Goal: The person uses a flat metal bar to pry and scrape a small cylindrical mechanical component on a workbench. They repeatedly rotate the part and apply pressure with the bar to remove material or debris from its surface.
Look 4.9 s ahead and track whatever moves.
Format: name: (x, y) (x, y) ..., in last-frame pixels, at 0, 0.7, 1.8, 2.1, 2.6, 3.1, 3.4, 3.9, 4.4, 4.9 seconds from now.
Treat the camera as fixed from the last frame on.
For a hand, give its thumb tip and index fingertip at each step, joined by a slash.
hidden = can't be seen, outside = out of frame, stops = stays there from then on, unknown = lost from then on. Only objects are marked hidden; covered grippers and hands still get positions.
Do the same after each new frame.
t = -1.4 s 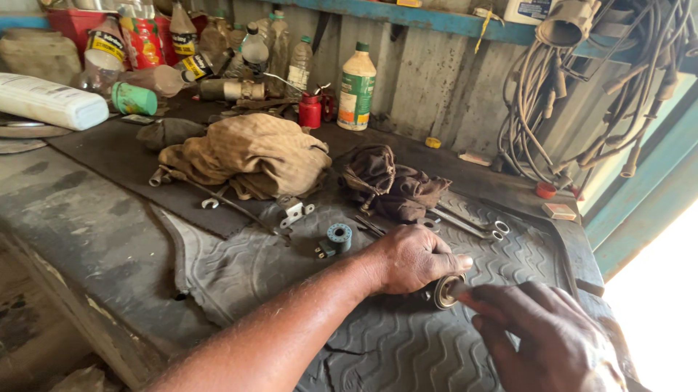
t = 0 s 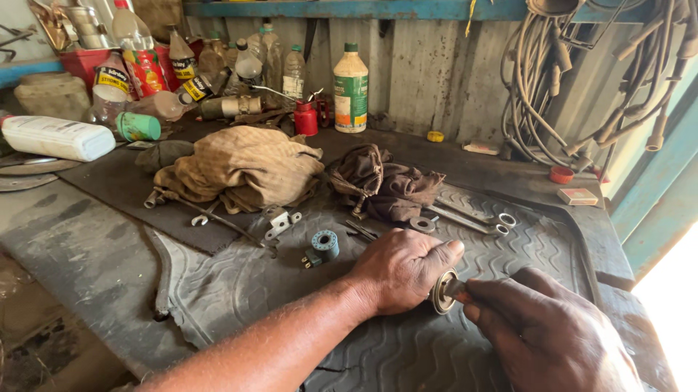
flat metal bar: (458, 289) (456, 300) (455, 302) (457, 296) (467, 295) (468, 292) (459, 292) (467, 303) (473, 287) (477, 275)
right hand: (475, 318)/(469, 295) (467, 323)/(459, 297) (465, 325)/(456, 302) (472, 323)/(468, 300) (488, 324)/(483, 298) (481, 315)/(476, 295) (472, 315)/(471, 292) (477, 315)/(476, 295) (485, 311)/(483, 289) (490, 302)/(492, 279)

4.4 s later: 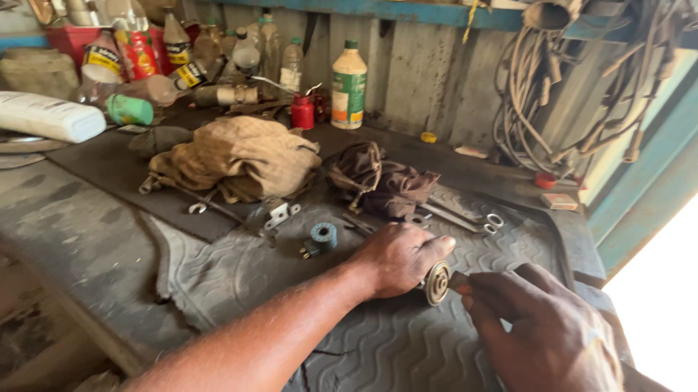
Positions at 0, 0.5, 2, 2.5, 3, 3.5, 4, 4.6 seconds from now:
flat metal bar: (459, 282) (463, 271) (463, 284) (461, 275) (461, 278) (460, 280) (466, 269) (460, 280)
left hand: (450, 241)/(427, 264) (451, 243)/(431, 264) (456, 244)/(431, 264) (456, 243)/(433, 264) (456, 244)/(435, 263) (459, 251)/(426, 270) (457, 256)/(440, 258) (456, 249)/(433, 259)
right hand: (470, 305)/(468, 285) (474, 296)/(477, 276) (475, 296)/(466, 280) (473, 298)/(471, 281) (471, 295)/(466, 279) (469, 293)/(466, 278) (475, 287)/(480, 274) (471, 301)/(467, 281)

